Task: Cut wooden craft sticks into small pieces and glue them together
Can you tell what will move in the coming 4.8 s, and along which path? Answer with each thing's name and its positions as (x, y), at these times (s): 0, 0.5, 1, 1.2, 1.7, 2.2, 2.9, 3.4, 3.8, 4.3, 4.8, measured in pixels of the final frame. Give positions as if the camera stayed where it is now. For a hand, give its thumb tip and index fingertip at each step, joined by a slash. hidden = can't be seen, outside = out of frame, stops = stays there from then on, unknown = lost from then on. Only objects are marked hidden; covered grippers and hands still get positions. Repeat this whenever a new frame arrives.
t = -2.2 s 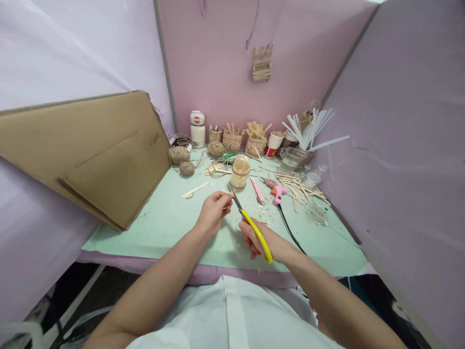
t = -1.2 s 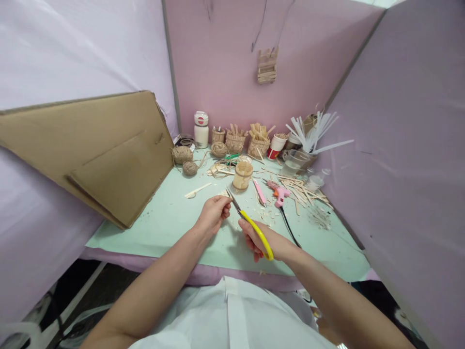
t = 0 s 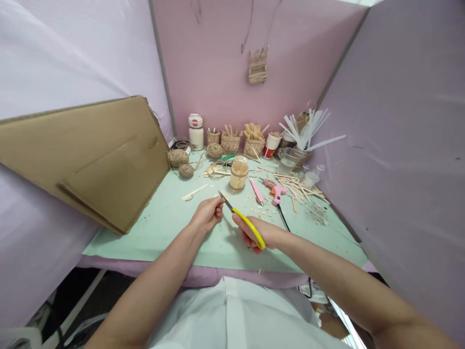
red and yellow handled scissors: (237, 213) (273, 201) (264, 204) (237, 204) (181, 194) (163, 202) (171, 203) stops
left hand: (226, 200)/(221, 202) (234, 199)/(235, 201) (249, 215)/(250, 206) (250, 226)/(245, 203) (186, 211)/(177, 190) (200, 194)/(197, 182) (221, 191)/(223, 191) (217, 189)/(221, 190) (217, 189)/(222, 188) (216, 191)/(218, 190) (216, 184)/(220, 182)
right hand: (230, 215)/(246, 240) (269, 206)/(276, 230) (255, 216)/(264, 219) (230, 217)/(234, 216) (227, 228)/(223, 227) (252, 189)/(253, 193) (237, 184)/(237, 185) (243, 181)/(242, 182) (228, 197)/(224, 195) (230, 195)/(227, 196) (240, 186)/(239, 184)

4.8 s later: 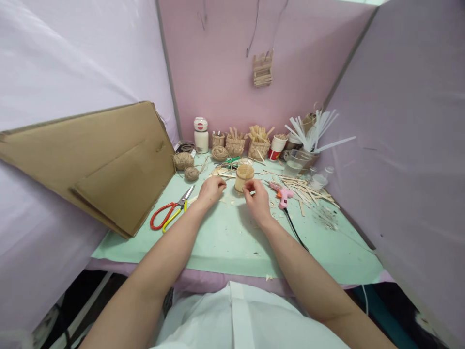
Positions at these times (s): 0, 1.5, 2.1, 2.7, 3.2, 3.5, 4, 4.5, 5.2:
small wooden craft stick piece: hidden (238, 186) (230, 179) (219, 175) (218, 176) (222, 180) (235, 192) stops
left hand: (221, 186)/(226, 184) (237, 185)/(238, 185) (231, 179)/(229, 181) (220, 176)/(219, 178) (220, 177)/(219, 179) (224, 181)/(222, 182) (237, 192)/(237, 192) (242, 190)/(239, 192) (241, 191)/(237, 190)
right hand: (246, 188)/(245, 186) (240, 187)/(242, 193) (241, 190)/(238, 193) (233, 200)/(231, 202) (227, 200)/(222, 200) (231, 194)/(229, 196) (239, 189)/(240, 190) (241, 188)/(240, 190) (241, 190)/(241, 194)

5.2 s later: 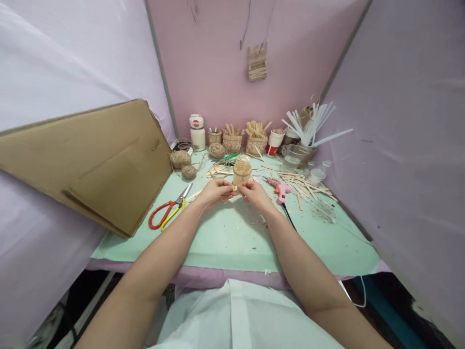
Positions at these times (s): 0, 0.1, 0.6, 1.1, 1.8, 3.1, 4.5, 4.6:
pink hot glue gun: (282, 188) (282, 188) (282, 188) (282, 188) (282, 188) (287, 185) (264, 187) (263, 187)
small wooden craft stick piece: (234, 188) (234, 188) (234, 187) (232, 185) (228, 183) stops
small wooden craft stick piece: (236, 188) (236, 188) (236, 187) (237, 184) (238, 198) hidden hidden hidden
left hand: (238, 187)/(234, 187) (238, 188)/(233, 187) (238, 188)/(231, 183) (234, 187)/(229, 181) (232, 183)/(228, 180) (230, 179)/(224, 179) stops
right hand: (238, 187)/(238, 191) (238, 187)/(238, 191) (237, 186)/(238, 190) (239, 183)/(237, 187) (240, 198)/(240, 201) (280, 187)/(283, 195) (257, 192)/(253, 199) (255, 193)/(252, 199)

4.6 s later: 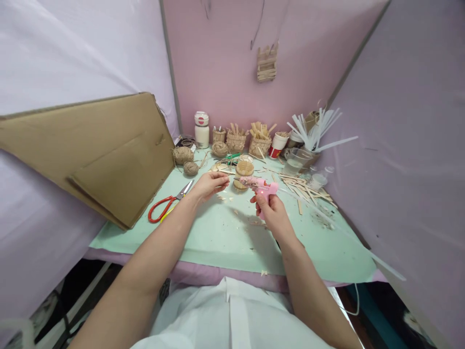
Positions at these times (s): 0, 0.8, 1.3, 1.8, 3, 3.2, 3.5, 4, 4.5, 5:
pink hot glue gun: (264, 188) (262, 189) (262, 189) (262, 189) (262, 190) (262, 190) (261, 191) (274, 189) (267, 189) (267, 190)
right hand: (257, 193)/(253, 199) (256, 194)/(252, 201) (255, 194)/(253, 201) (256, 194)/(254, 201) (255, 195)/(254, 201) (255, 196)/(254, 201) (254, 196)/(254, 203) (267, 194)/(265, 199) (260, 196)/(259, 199) (260, 195)/(259, 199)

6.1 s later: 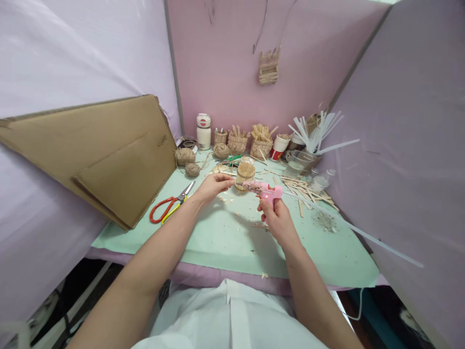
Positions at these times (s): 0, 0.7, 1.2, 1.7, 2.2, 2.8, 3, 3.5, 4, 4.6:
pink hot glue gun: (268, 192) (268, 193) (287, 195) (287, 203) stops
small wooden craft stick piece: (235, 181) (234, 180) (230, 174) (229, 174) (226, 176) (228, 179) (231, 184) (233, 181) (234, 185) (237, 188)
left hand: (236, 182)/(234, 181) (235, 181)/(233, 180) (231, 175)/(229, 175) (230, 175)/(227, 174) (229, 174)/(226, 175) (231, 179)/(228, 179) (232, 184)/(231, 182) (231, 180)/(232, 179) (235, 181)/(234, 181) (238, 188)/(237, 187)
right hand: (261, 198)/(260, 201) (260, 200)/(259, 201) (282, 194)/(281, 203) (286, 199)/(287, 208) (243, 195)/(244, 198) (242, 191)/(240, 193) (240, 187)/(238, 189) (241, 185)/(240, 184) (243, 183)/(245, 185) (243, 191)/(244, 195)

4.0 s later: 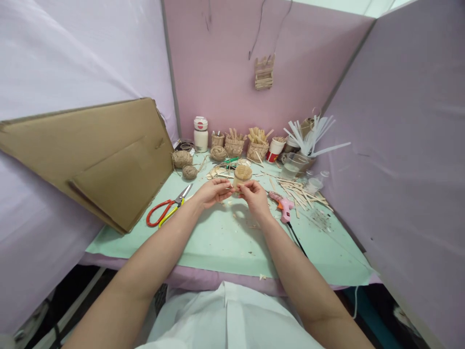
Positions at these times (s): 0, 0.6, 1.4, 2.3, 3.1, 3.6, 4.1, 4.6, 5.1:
left hand: (232, 184)/(232, 184) (235, 190)/(234, 190) stops
right hand: (240, 185)/(242, 188) (240, 193)/(241, 197) (239, 195)/(241, 199) (240, 190)/(239, 193) (239, 192)/(239, 195) stops

